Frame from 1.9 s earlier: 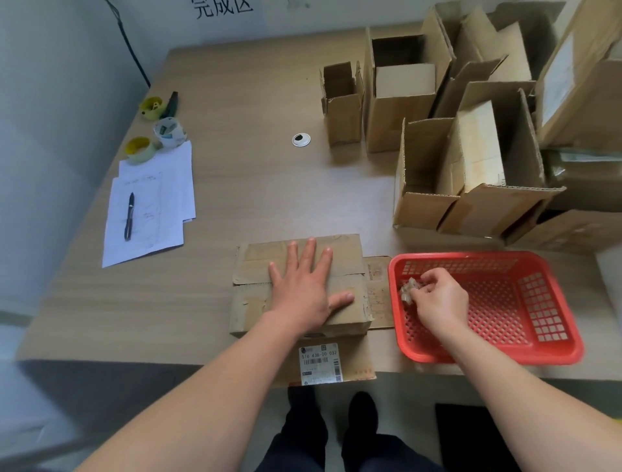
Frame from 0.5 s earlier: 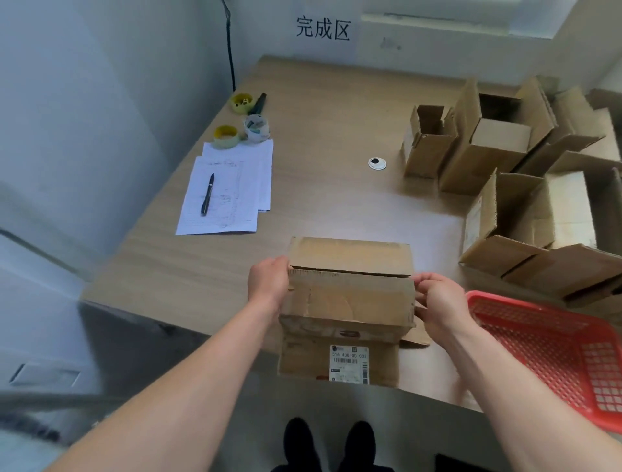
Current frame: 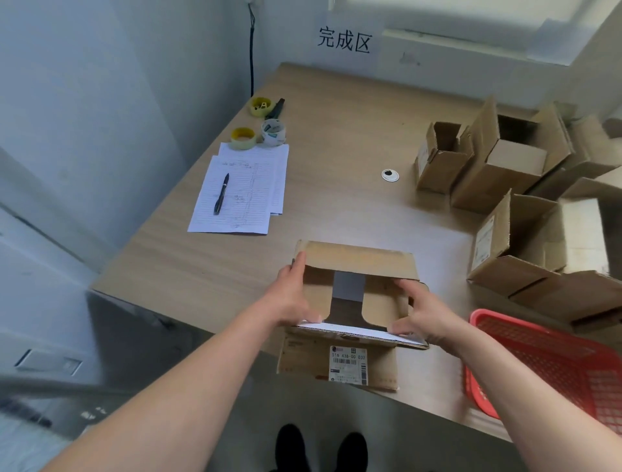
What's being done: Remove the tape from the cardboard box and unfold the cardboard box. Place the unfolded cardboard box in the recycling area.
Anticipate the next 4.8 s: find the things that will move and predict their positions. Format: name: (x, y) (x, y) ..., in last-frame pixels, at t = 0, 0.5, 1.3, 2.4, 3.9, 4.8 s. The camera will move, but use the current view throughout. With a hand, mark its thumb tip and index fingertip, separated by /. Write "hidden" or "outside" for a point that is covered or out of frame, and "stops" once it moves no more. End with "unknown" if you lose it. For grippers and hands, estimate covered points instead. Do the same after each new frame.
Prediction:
cardboard box printed Hello: (352, 307) (349, 308) (351, 298) (333, 295) (331, 310) (220, 385)
left hand: (321, 322)/(301, 249) (335, 306)/(281, 248) (341, 316)/(292, 252) (247, 332)/(282, 312) (300, 315)/(284, 289) outside
right hand: (387, 331)/(388, 285) (360, 299)/(390, 293) (358, 302)/(404, 241) (417, 329)/(421, 308) (357, 304)/(374, 286) (264, 345)/(289, 323)

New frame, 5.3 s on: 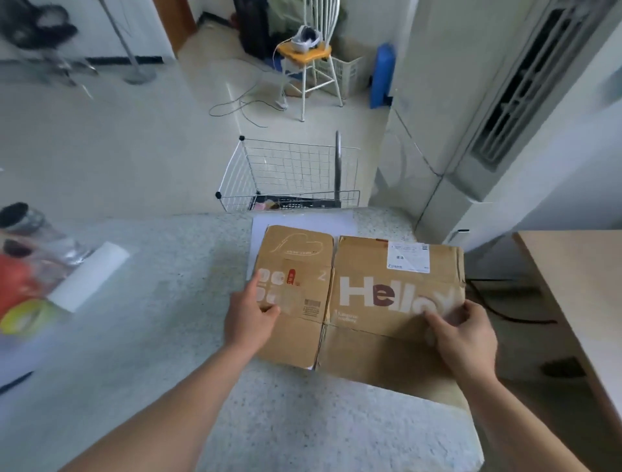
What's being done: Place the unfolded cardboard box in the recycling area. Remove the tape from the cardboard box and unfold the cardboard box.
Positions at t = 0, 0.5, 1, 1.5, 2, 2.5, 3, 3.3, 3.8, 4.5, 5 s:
cardboard box printed Hello: (356, 304) (235, 258) (216, 252) (220, 250) (220, 250) (220, 250) (220, 250) hidden hidden hidden hidden
left hand: (277, 303)/(256, 268) (161, 265)/(143, 237) (181, 266)/(167, 242) (196, 274)/(181, 250) (219, 267)/(213, 239) (382, 316)/(381, 285) outside outside outside outside outside
right hand: (427, 305)/(456, 298) (271, 250)/(290, 238) (237, 261)/(248, 235) (234, 264)/(249, 240) (268, 256)/(275, 242) (414, 340)/(427, 320) outside outside outside outside outside

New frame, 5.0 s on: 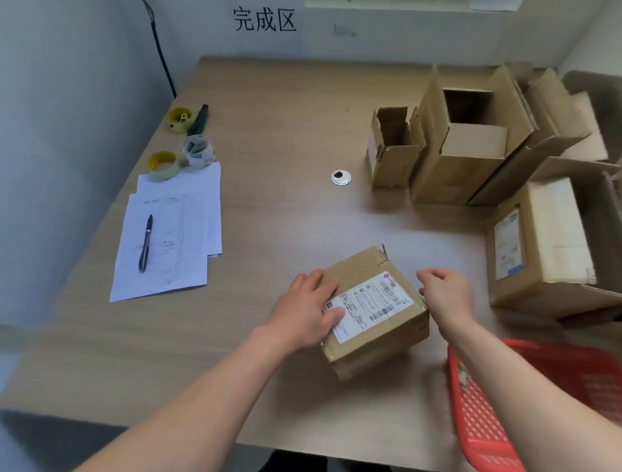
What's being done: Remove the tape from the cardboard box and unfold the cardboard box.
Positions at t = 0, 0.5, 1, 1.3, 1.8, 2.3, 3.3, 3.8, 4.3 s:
small cardboard box with white label: (369, 311) (341, 319) (333, 312) (333, 311) (332, 311) (333, 312) (330, 312) (324, 310) (309, 247)
left hand: (340, 306)/(336, 276) (375, 343)/(372, 286) (370, 337)/(359, 282) (370, 338)/(358, 284) (366, 336)/(353, 284) (366, 337)/(354, 284) (363, 335)/(351, 283) (358, 339)/(344, 277) (346, 281)/(335, 250)
right hand: (419, 273)/(413, 281) (406, 306)/(400, 294) (403, 316)/(403, 321) (406, 323)/(405, 325) (412, 318)/(406, 309) (412, 321)/(403, 321) (397, 336)/(402, 335) (390, 312)/(390, 320) (379, 259)/(378, 270)

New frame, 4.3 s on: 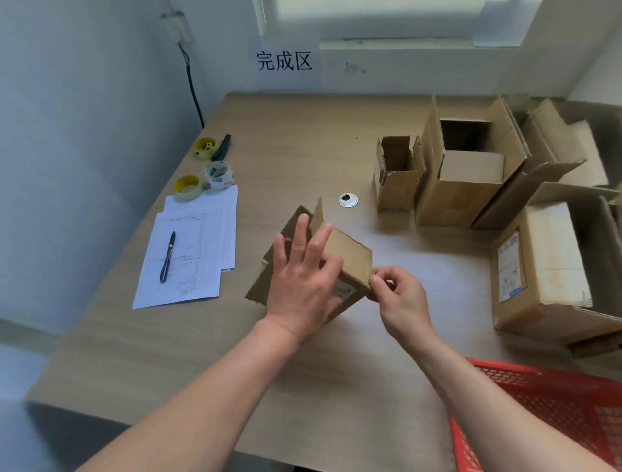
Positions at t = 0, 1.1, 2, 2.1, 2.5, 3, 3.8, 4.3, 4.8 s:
small cardboard box with white label: (316, 265) (317, 286) (319, 281) stops
strip of clear packing tape: hidden (349, 282) (352, 288) (350, 291) (350, 290) (350, 291) (347, 291) (349, 291) (348, 299)
left hand: (341, 294)/(331, 265) (304, 312)/(303, 298) (327, 279)/(322, 278) (327, 280)/(323, 282) (324, 282)/(323, 281) (325, 282)/(323, 280) (326, 281)/(325, 279) (326, 283)/(326, 280) (331, 287)/(332, 286)
right hand: (374, 275)/(371, 285) (355, 283)/(347, 294) (348, 271)/(373, 284) (349, 267)/(372, 281) (368, 276)/(371, 294) (357, 265)/(367, 276) (364, 310)/(371, 322) (358, 290)/(360, 294) (356, 293)/(364, 297)

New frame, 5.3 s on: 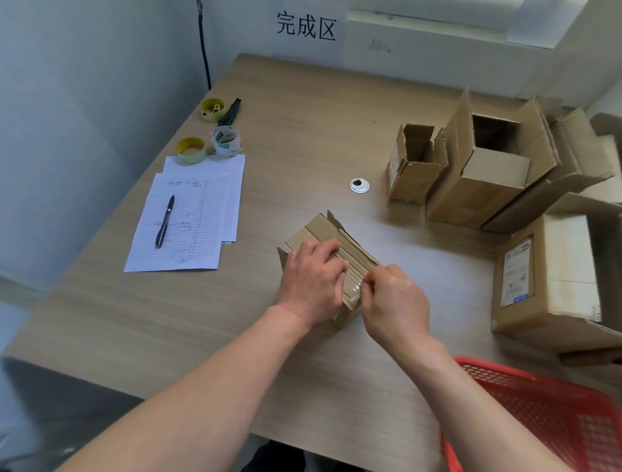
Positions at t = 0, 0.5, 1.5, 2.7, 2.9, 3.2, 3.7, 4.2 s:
strip of clear packing tape: (358, 287) (364, 296) (371, 295) (367, 295) (366, 297) (362, 295) (365, 302) (358, 298)
left hand: (341, 273)/(340, 272) (338, 274)/(337, 271) (341, 271)/(340, 268) (354, 305)/(337, 267) (353, 305)/(337, 267) (350, 305)/(334, 270) stops
right hand: (367, 279)/(368, 285) (376, 267)/(376, 299) (354, 297)/(354, 312) (361, 307)/(356, 309) (361, 306)/(356, 309) (362, 304)/(369, 306) (366, 305)/(361, 310) (366, 284)/(368, 301)

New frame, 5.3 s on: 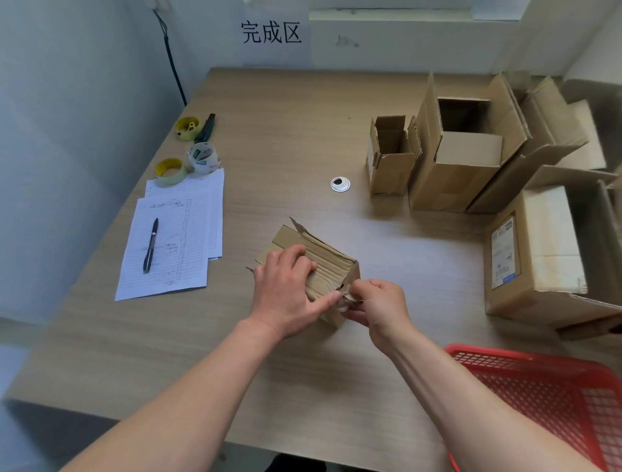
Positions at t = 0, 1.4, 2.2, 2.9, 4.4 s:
strip of clear packing tape: (347, 299) (342, 295) (346, 294) (339, 304) (330, 294)
left hand: (338, 292)/(311, 270) (334, 295)/(308, 273) (342, 299)/(318, 275) (335, 289)/(313, 270) (321, 285)/(298, 268)
right hand: (351, 292)/(355, 294) (351, 280)/(353, 278) (357, 263)/(363, 266) (336, 310)/(340, 315) (342, 288)/(337, 289)

